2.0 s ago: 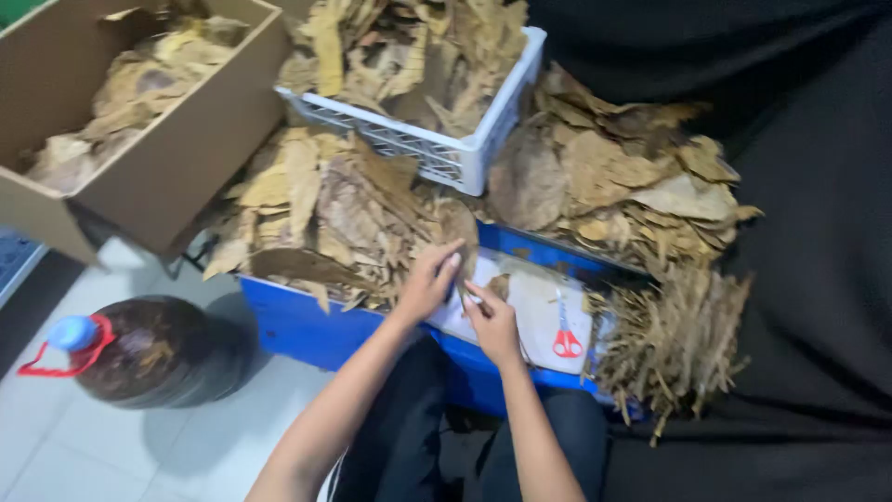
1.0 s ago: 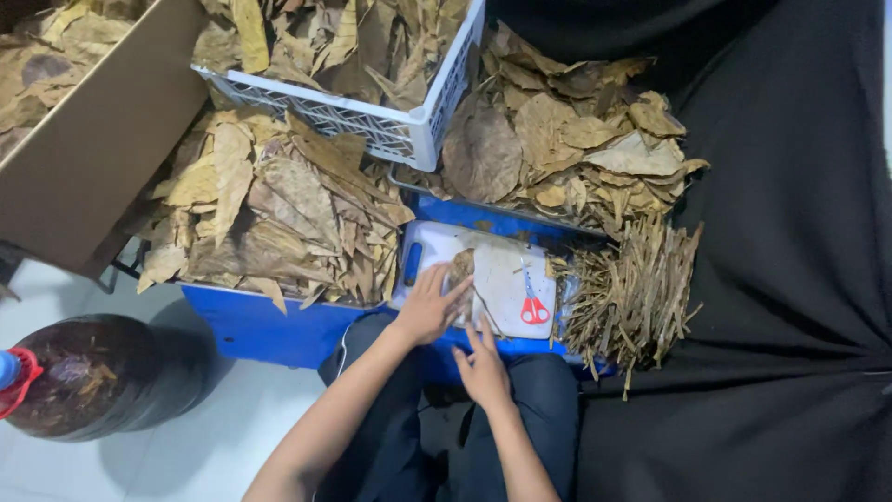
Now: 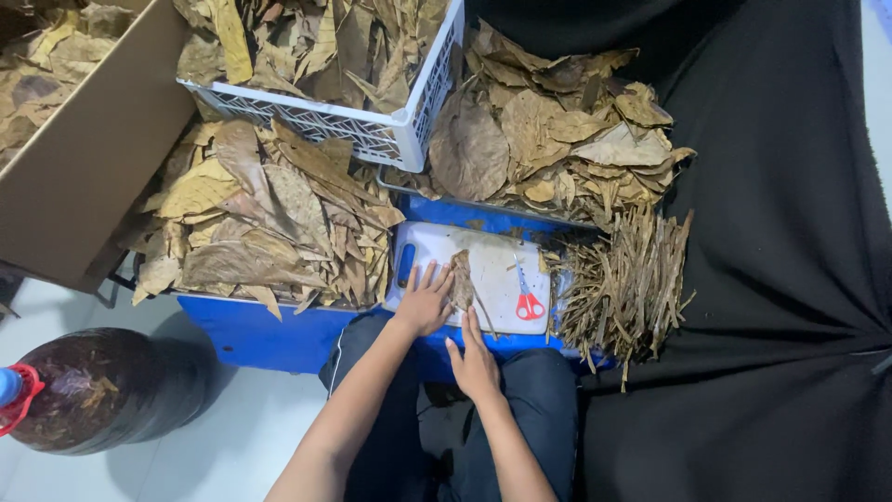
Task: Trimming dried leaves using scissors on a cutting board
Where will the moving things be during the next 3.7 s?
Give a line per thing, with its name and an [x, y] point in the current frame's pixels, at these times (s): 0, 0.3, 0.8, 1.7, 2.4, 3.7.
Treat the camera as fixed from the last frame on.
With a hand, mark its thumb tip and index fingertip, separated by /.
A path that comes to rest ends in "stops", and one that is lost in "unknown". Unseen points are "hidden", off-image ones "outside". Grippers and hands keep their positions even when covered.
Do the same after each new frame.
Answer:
narrow dried leaf half: [460, 282] [465, 278] [383, 233] hidden hidden hidden
left hand: [452, 305]/[451, 275] [457, 305]/[457, 272] [391, 249]/[390, 219] [460, 299]/[471, 275] [475, 303]/[481, 276] [660, 279]/[671, 239]
right hand: [449, 342]/[463, 315] [457, 337]/[471, 310] [409, 292]/[410, 258] [468, 351]/[486, 321] [461, 365]/[480, 330] [624, 328]/[635, 312]

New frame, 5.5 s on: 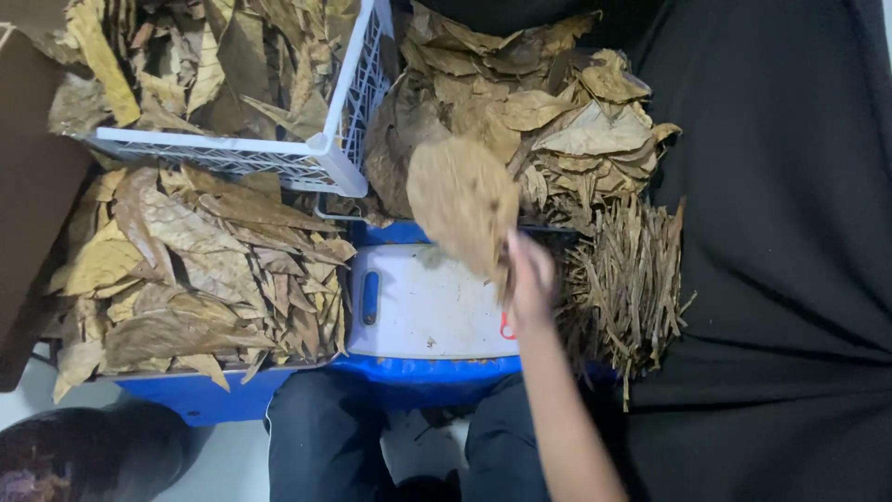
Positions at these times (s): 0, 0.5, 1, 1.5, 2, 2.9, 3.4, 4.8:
red-handled scissors: [507, 323] [507, 323] [513, 322] [518, 308] [501, 343] [485, 387] [471, 370] [473, 362]
broad oval dried leaf: [463, 202] [453, 296] [452, 296] [462, 287] [439, 287] [413, 296] stops
right hand: [509, 237]/[508, 238] [467, 357]/[471, 332] [514, 338]/[516, 319] [524, 327]/[529, 316] [499, 358]/[507, 340] [473, 392]/[482, 382] [466, 375]/[471, 363] [475, 365]/[486, 349]

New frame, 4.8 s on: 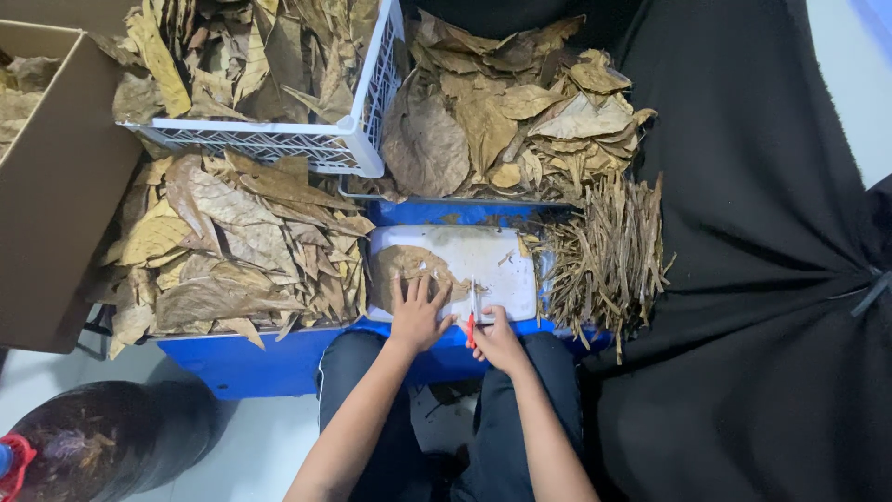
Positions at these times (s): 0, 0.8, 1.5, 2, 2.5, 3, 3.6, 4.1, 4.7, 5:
red-handled scissors: [471, 321] [482, 327] [477, 325] [472, 319] [474, 320] [477, 317] [467, 353] [459, 356] stops
broad oval dried leaf: [413, 273] [407, 266] [407, 269] [407, 267] [409, 266] [408, 267] [424, 255] [436, 252] stops
right hand: [472, 326]/[483, 314] [476, 328]/[485, 323] [474, 325]/[484, 316] [468, 328]/[477, 298] [468, 329]/[474, 299] [472, 326]/[480, 298] [458, 361]/[469, 322] [451, 369]/[456, 330] [451, 361]/[459, 329] [451, 360]/[458, 330]

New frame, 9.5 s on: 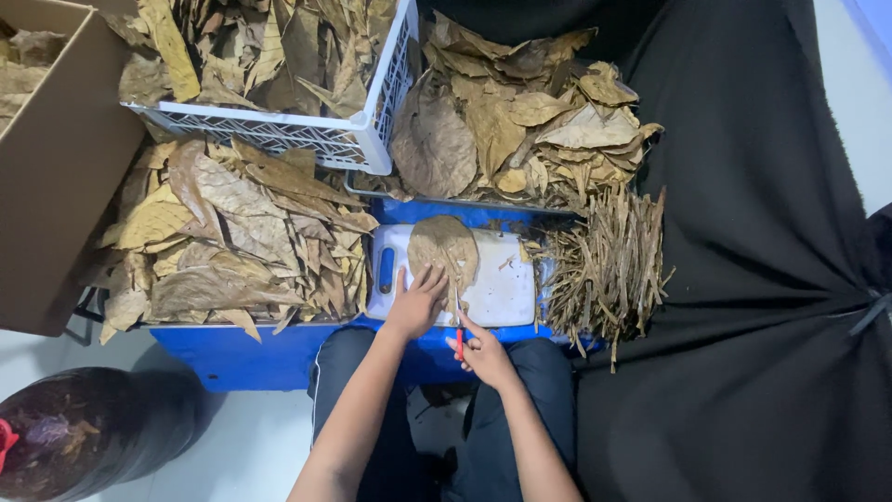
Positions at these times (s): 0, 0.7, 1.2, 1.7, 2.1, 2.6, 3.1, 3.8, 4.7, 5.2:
red-handled scissors: [459, 333] [459, 330] [458, 329] [458, 324] [457, 326] [460, 320] [458, 322] [459, 309] [459, 318] [458, 303]
right hand: [450, 344]/[458, 315] [451, 342]/[458, 314] [452, 341]/[457, 313] [449, 335]/[457, 306] [449, 337]/[458, 309] [452, 332]/[458, 303] [452, 335]/[457, 307] [456, 320]/[458, 292] [455, 329]/[458, 300] [453, 312]/[455, 284]

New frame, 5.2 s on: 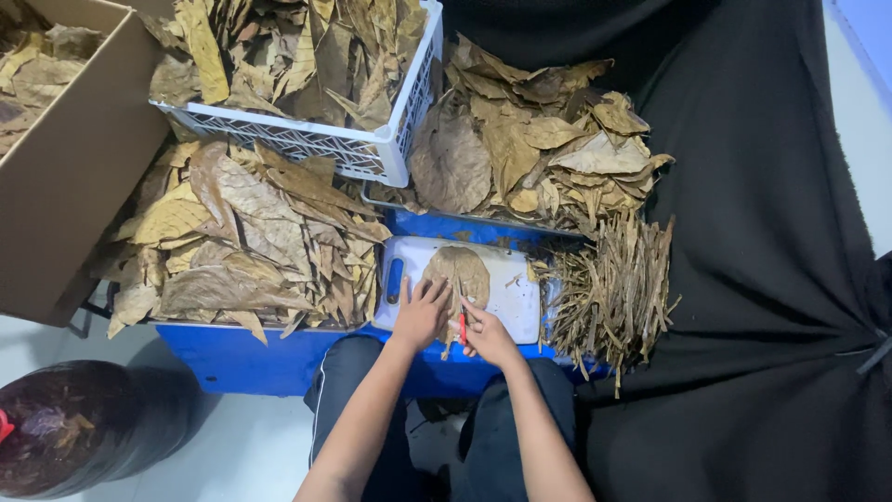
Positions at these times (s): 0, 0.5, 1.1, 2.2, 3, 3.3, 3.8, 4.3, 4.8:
red-handled scissors: [463, 318] [464, 321] [464, 307] [465, 302] [466, 297] [466, 288] [465, 287] [477, 280] [471, 290]
right hand: [458, 327]/[461, 299] [458, 329]/[464, 301] [460, 316]/[463, 289] [459, 305]/[464, 281] [460, 300]/[466, 277] [458, 292]/[465, 268] [457, 289]/[466, 267] [470, 282]/[479, 261] [464, 293]/[469, 269]

